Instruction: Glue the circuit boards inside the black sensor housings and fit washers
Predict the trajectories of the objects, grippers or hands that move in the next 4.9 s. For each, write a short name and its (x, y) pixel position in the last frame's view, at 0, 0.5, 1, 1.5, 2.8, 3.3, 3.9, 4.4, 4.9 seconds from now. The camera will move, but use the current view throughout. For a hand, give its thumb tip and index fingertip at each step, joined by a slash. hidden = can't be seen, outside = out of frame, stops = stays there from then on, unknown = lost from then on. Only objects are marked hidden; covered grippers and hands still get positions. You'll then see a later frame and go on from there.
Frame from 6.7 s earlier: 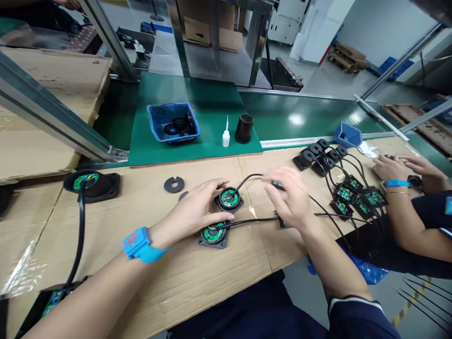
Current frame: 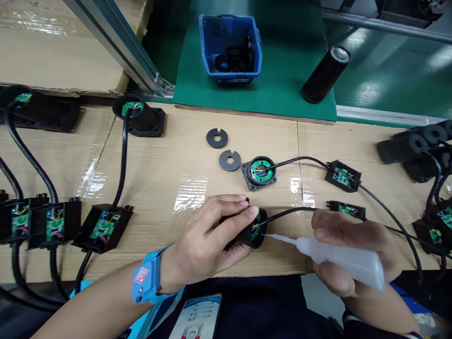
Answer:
white glue bottle with long nozzle: (340, 259) (342, 256) (340, 256) (352, 246) (340, 172) (334, 183) (326, 188) (354, 148) (298, 85)
black sensor housing with cable: (259, 172) (259, 172) (259, 172) (259, 172) (252, 185) (252, 187) (250, 186) (256, 182) (258, 183)
left hand: (250, 231)/(257, 212) (248, 231)/(260, 211) (253, 241)/(255, 207) (252, 248)/(258, 214) (257, 189)/(262, 158) (257, 192)/(263, 160) (261, 194)/(265, 166) (265, 194)/(271, 164) (228, 159)/(224, 152)
right hand: (305, 279)/(318, 237) (316, 266)/(324, 235) (312, 257)/(321, 230) (337, 260)/(332, 228) (334, 164)/(327, 165) (307, 183)/(320, 166) (298, 194)/(340, 156) (389, 129)/(347, 150) (290, 79)/(301, 75)

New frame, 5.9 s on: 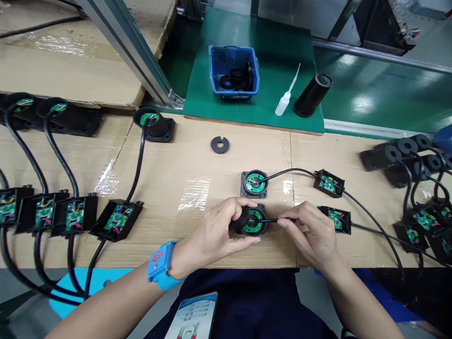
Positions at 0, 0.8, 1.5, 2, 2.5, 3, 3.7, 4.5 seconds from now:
black notched washer: (239, 219) (255, 227) (257, 223) (255, 223) (253, 223) stops
black notched washer: (220, 145) (220, 145) (220, 145) (220, 145) (220, 145) (221, 145) (263, 168) (255, 189)
left hand: (259, 236)/(235, 224) (250, 241)/(268, 213) (254, 233)/(268, 214) (243, 232)/(254, 223) (259, 244)/(265, 214) (239, 155)/(223, 136) (268, 173)/(276, 157) (258, 198)/(266, 171)
right hand: (278, 218)/(281, 220) (278, 221)/(281, 222) (278, 222)/(282, 220) (260, 239)/(258, 228) (266, 246)/(259, 229) (264, 246)/(259, 229) (269, 230)/(260, 226) (269, 226)/(262, 226)

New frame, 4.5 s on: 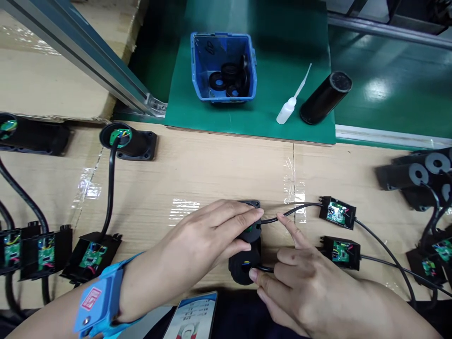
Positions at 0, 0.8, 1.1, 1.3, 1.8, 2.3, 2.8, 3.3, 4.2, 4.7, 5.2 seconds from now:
black notched washer: (244, 266) (244, 266) (244, 266) (244, 266) (244, 266) (244, 266) (244, 266) (244, 266) (246, 256) (249, 259) (247, 261)
black notched washer: (249, 228) (247, 224) (246, 223) (246, 221) (249, 225) (248, 225) (249, 222) (247, 219) stops
left hand: (251, 249)/(263, 213) (237, 233)/(257, 222) (249, 229)/(266, 210) (254, 211)/(268, 194) (246, 214)/(263, 222) (238, 209)/(259, 216) (241, 219)/(264, 225) (254, 251)/(269, 224) (237, 283)/(255, 286) (243, 281)/(256, 278) (242, 295)/(243, 282)
right hand: (265, 284)/(256, 276) (262, 254)/(258, 228) (262, 246)/(257, 228) (263, 245)/(256, 226) (260, 244)/(264, 232) (264, 276)/(255, 237) (276, 267)/(263, 239) (274, 271)/(261, 248) (274, 272)/(263, 246) (270, 276)/(264, 258) (267, 271)/(262, 262)

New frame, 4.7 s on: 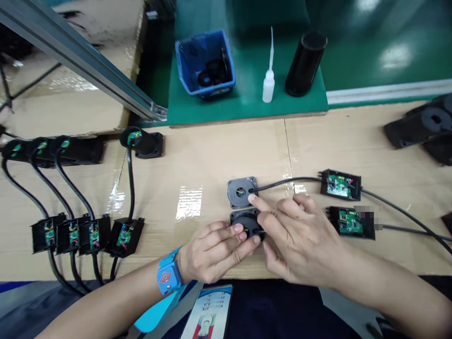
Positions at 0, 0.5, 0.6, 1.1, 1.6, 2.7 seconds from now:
left hand: (241, 246)/(253, 242) (238, 255)/(242, 248) (234, 250)/(230, 236) (243, 234)/(242, 203) (245, 209)/(240, 196) (253, 253)/(239, 239)
right hand: (265, 239)/(259, 223) (262, 234)/(258, 228) (260, 234)/(259, 229) (268, 231)/(259, 220) (290, 201)/(289, 202) (289, 195)/(293, 202)

